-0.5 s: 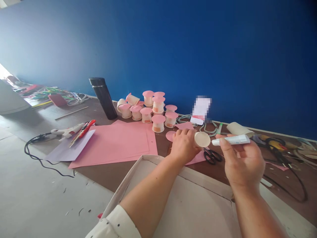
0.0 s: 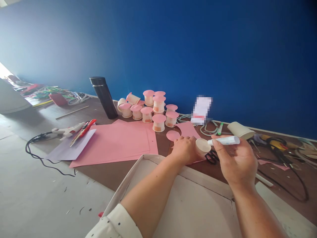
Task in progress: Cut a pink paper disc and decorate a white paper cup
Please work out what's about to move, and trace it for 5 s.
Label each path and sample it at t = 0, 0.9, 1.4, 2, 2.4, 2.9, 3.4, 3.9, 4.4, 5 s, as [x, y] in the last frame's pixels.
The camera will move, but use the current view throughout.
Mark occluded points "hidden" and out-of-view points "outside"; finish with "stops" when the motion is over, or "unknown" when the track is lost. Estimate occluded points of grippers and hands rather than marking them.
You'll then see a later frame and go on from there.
white glue tube: hidden [210, 141] [215, 143] [220, 142] [219, 141] [226, 140] [221, 140] [218, 137] [220, 138] [223, 141]

